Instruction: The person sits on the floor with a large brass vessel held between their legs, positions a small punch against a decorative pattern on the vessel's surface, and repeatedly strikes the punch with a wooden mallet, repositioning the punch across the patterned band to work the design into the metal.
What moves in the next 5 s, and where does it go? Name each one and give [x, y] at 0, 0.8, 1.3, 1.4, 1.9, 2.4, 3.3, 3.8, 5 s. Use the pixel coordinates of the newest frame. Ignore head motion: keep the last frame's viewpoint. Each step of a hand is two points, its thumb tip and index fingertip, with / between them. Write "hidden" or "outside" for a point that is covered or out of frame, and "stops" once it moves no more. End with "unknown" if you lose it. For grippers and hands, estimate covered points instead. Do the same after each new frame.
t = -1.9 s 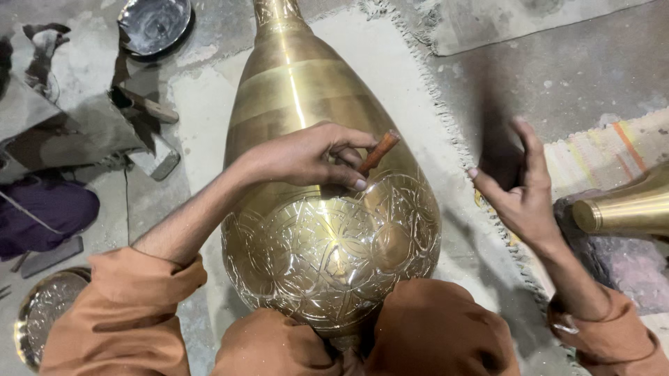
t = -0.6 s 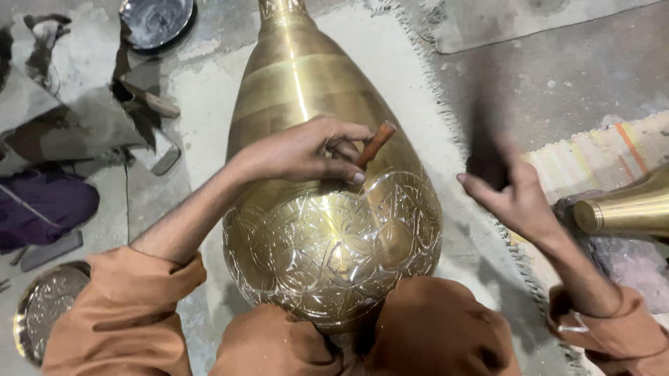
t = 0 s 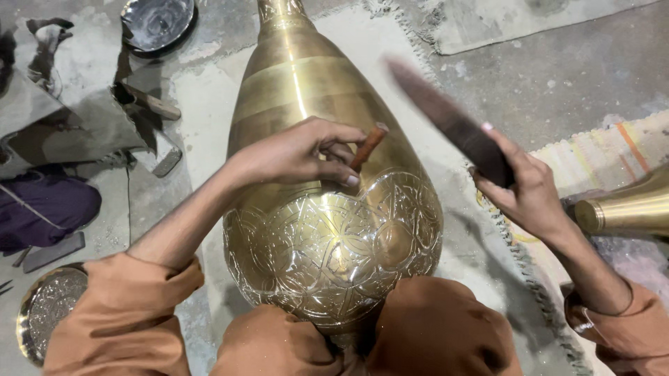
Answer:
small reddish-brown punch: [367, 148] [367, 143] [366, 146] [359, 150] [355, 142] [354, 145] [349, 141] [348, 143] [343, 140]
dark wooden mallet stick: [452, 121] [483, 122] [484, 125] [435, 120] [510, 83] [421, 111] [498, 93] [449, 125] [441, 119]
left hand: [358, 182]/[358, 168] [357, 178]/[356, 163] [353, 182]/[351, 172] [349, 179]/[355, 167] [346, 174]/[348, 160] [349, 176]/[347, 164] [341, 171]/[343, 158] [339, 179]/[350, 153] [336, 174]/[341, 158]
right hand: [477, 176]/[488, 122] [462, 170]/[485, 129] [469, 173]/[478, 131] [467, 170]/[478, 117] [460, 149]/[479, 101] [458, 156]/[466, 122] [462, 136]/[476, 105] [450, 165]/[451, 117] [443, 161]/[446, 107]

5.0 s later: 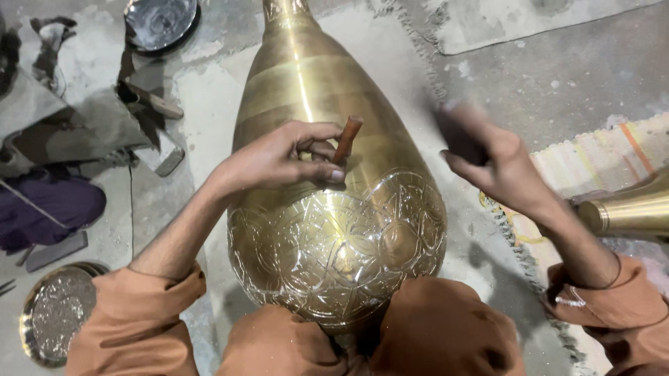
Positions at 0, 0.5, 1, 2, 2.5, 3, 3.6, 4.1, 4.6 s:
small reddish-brown punch: [346, 141] [340, 142] [338, 144] [302, 116] [343, 155] [341, 157] [345, 156] [349, 157] [351, 159]
dark wooden mallet stick: [444, 120] [541, 61] [459, 101] [464, 123] [529, 151] [477, 87] [486, 88] [397, 129] [524, 78]
left hand: [339, 175]/[344, 158] [334, 175]/[345, 151] [332, 177]/[338, 158] [309, 148]/[314, 132] [347, 188]/[351, 169] [343, 186]/[345, 174] [347, 187]/[350, 172] [346, 187]/[351, 179] [349, 192]/[353, 177]
right hand: [446, 162]/[449, 108] [498, 105]/[549, 40] [458, 150]/[484, 85] [467, 197]/[472, 166] [476, 234]/[484, 205] [484, 167]/[509, 100] [461, 151]/[499, 84] [463, 158]/[452, 116] [485, 125]/[514, 91]

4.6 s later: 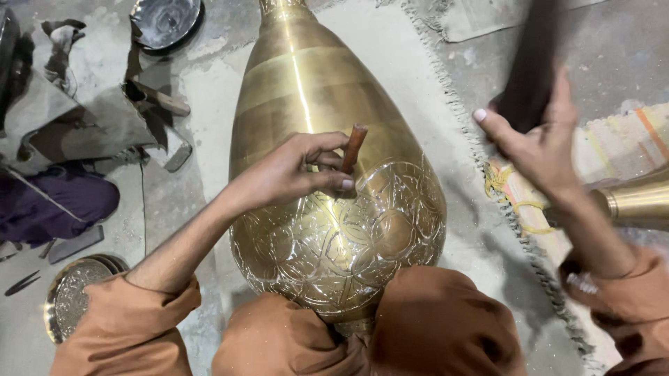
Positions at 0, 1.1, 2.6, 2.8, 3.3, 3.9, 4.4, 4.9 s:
small reddish-brown punch: [352, 150] [354, 153] [354, 157] [353, 159] [355, 161] [375, 188] [377, 187] [380, 192]
dark wooden mallet stick: [531, 63] [510, 79] [399, 127] [388, 128] [486, 93] [487, 162] [486, 178] [574, 141]
left hand: [350, 183]/[355, 169] [350, 183]/[351, 172] [343, 186]/[359, 164] [342, 188]/[360, 158] [344, 193]/[353, 179] [369, 218]/[393, 193] [361, 219]/[392, 187] [362, 219]/[397, 188]
right hand: [490, 113]/[521, 77] [461, 140]/[493, 86] [447, 159]/[443, 121] [455, 159]/[450, 123] [456, 170]/[477, 123] [477, 222]/[502, 187] [469, 212]/[511, 171] [476, 207]/[496, 188]

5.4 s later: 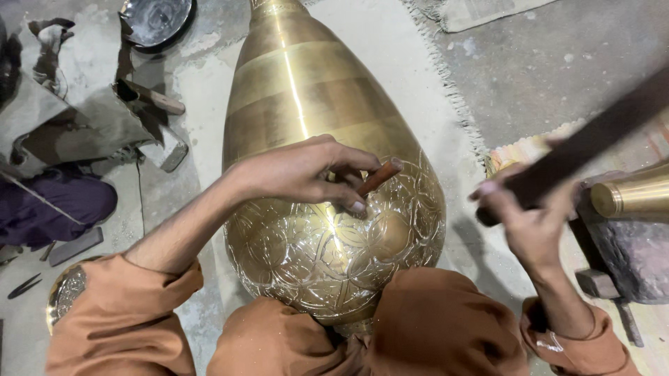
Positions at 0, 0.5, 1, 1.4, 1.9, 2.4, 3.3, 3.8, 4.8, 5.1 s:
small reddish-brown punch: [377, 180] [377, 179] [376, 165] [372, 160] [370, 162] [370, 161] [374, 164] [343, 154] [349, 168] [354, 166]
dark wooden mallet stick: [580, 146] [480, 134] [482, 157] [487, 116] [459, 111] [542, 104] [448, 125] [504, 107] [466, 117] [531, 83]
left hand: [363, 212]/[392, 181] [364, 212]/[385, 184] [364, 200]/[373, 178] [359, 192]/[367, 176] [359, 195]/[373, 171] [358, 194]/[380, 166] [361, 192]/[377, 175] [346, 190]/[354, 162] [347, 196]/[355, 174] [348, 193]/[362, 165]
right hand: [499, 188]/[539, 154] [478, 197]/[507, 154] [461, 189]/[483, 138] [473, 172]/[525, 112] [481, 167]/[525, 109] [471, 163]/[493, 114] [465, 177]/[476, 134] [487, 190]/[507, 169] [449, 162]/[497, 84] [474, 132]/[509, 84]

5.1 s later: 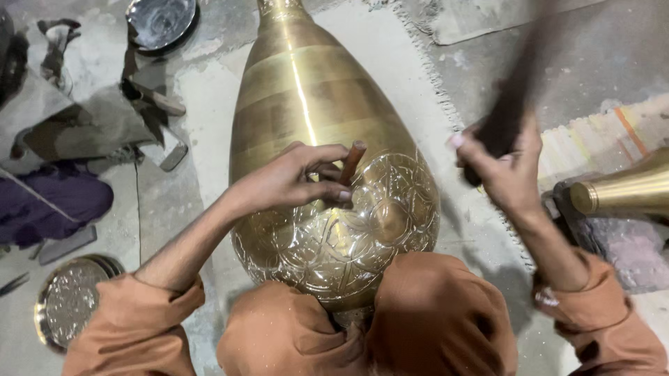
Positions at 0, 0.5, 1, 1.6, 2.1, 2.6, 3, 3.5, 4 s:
small reddish-brown punch: [351, 166] [358, 165] [355, 165] [359, 165] [364, 166] [369, 168] [364, 166] stops
dark wooden mallet stick: [515, 92] [501, 104] [487, 63] [476, 124] [472, 130] [522, 89] [440, 107] [472, 140] [505, 87]
left hand: [345, 192]/[359, 166] [354, 195]/[370, 168] [347, 193]/[367, 162] [355, 193]/[370, 167] [356, 195]/[374, 174] [358, 198]/[378, 177] [354, 194]/[377, 167] [355, 193]/[374, 168] [354, 194]/[373, 172]
right hand: [464, 136]/[496, 93] [462, 143]/[502, 95] [472, 146]/[506, 84] [449, 174]/[466, 137] [450, 178]/[482, 116] [460, 169]/[483, 148] [466, 169]/[480, 120] [451, 176]/[462, 122] [453, 167]/[481, 124]

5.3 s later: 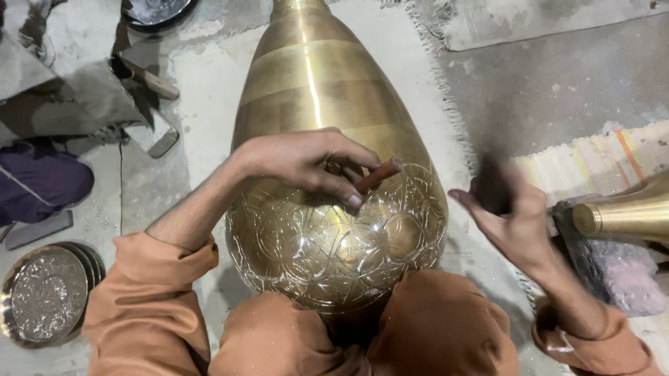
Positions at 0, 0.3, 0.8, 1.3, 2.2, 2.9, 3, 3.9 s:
small reddish-brown punch: [377, 178] [376, 180] [320, 100] [353, 146] [354, 147] [357, 151] [358, 150] [365, 160]
dark wooden mallet stick: [492, 167] [459, 157] [495, 129] [498, 93] [497, 98] [413, 111] [537, 83] [484, 127]
left hand: [357, 206]/[384, 191] [353, 210]/[374, 195] [319, 145]/[329, 115] [351, 179]/[356, 153] [349, 179]/[351, 160] [351, 185]/[366, 164] [351, 183]/[365, 163] [350, 192]/[367, 176]
right hand: [456, 198]/[485, 154] [457, 195]/[485, 165] [492, 195]/[527, 150] [493, 171]/[522, 122] [459, 136]/[493, 72] [451, 145]/[468, 121] [480, 120]/[504, 103] [452, 174]/[482, 133]

